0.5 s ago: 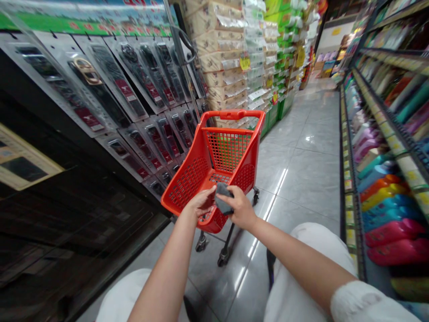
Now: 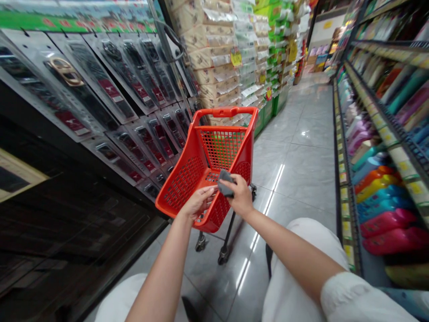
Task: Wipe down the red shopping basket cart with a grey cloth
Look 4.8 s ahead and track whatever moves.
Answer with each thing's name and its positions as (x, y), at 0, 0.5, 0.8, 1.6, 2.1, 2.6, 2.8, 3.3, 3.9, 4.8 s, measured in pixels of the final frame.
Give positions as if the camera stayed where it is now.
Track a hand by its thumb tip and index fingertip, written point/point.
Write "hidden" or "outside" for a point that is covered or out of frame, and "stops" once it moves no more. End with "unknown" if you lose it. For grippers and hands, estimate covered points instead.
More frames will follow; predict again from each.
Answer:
red shopping basket cart: (211, 167) (212, 166) (211, 168) (212, 165) (215, 162) (218, 158) stops
grey cloth: (226, 183) (237, 176) (227, 195) (238, 177) (236, 178) (242, 177) (240, 192) (239, 182) (236, 194) (236, 192)
left hand: (217, 191)/(221, 189) (219, 194)/(222, 185) (219, 194)/(222, 186) (218, 194)/(221, 185) (224, 189)/(225, 180) (230, 182)/(229, 173) stops
right hand: (229, 192)/(220, 181) (236, 182)/(231, 176) (224, 203)/(220, 196) (237, 187)/(237, 171) (229, 188)/(231, 174) (238, 184)/(238, 174) (235, 197)/(233, 191) (232, 190)/(234, 179) (230, 200)/(231, 189) (230, 200)/(230, 186)

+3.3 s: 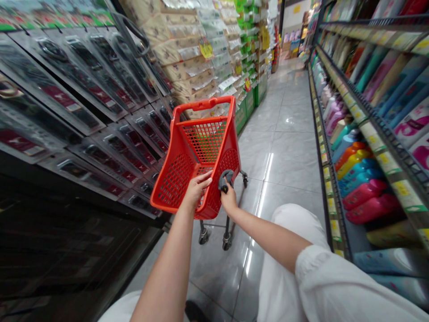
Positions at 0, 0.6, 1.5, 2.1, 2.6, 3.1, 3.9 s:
grey cloth: (226, 180) (225, 192) (223, 190) (226, 181) (220, 185) (223, 162) (223, 175)
left hand: (214, 181)/(213, 171) (214, 180)/(213, 171) (214, 179)/(214, 170) (214, 180)/(214, 170) (206, 174)/(213, 172) (199, 170)/(215, 172) (198, 187)/(202, 190)
right hand: (220, 189)/(221, 177) (219, 200)/(219, 187) (218, 199)/(218, 185) (220, 186)/(219, 178) (212, 198)/(213, 179) (220, 174)/(217, 157) (221, 188)/(218, 171)

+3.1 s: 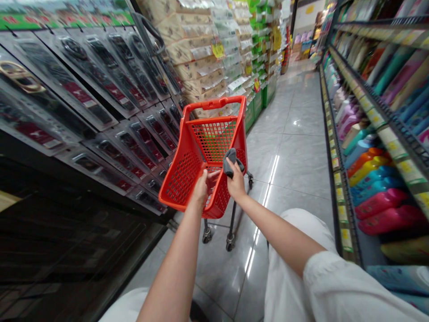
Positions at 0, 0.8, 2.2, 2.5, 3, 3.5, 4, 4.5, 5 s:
red shopping basket cart: (207, 158) (208, 158) (211, 156) (209, 157) (207, 160) (210, 170) (200, 164) (202, 161) (205, 161)
grey cloth: (231, 162) (231, 175) (246, 178) (242, 198) (240, 193) (258, 204) (248, 190) (246, 205) (253, 198)
left hand: (207, 169)/(222, 172) (206, 186)/(209, 189) (220, 189)/(213, 195) (222, 194)/(217, 199) (221, 196)/(216, 201) (240, 208)/(232, 212) (227, 197)/(221, 206) (228, 195)/(222, 204) (237, 193)/(230, 203)
right hand: (228, 174)/(225, 157) (228, 188)/(226, 170) (238, 183)/(238, 177) (235, 197)/(234, 196) (232, 197)/(234, 191) (251, 201)/(247, 197) (243, 193)/(241, 194) (241, 206)/(241, 205) (247, 199)/(246, 197)

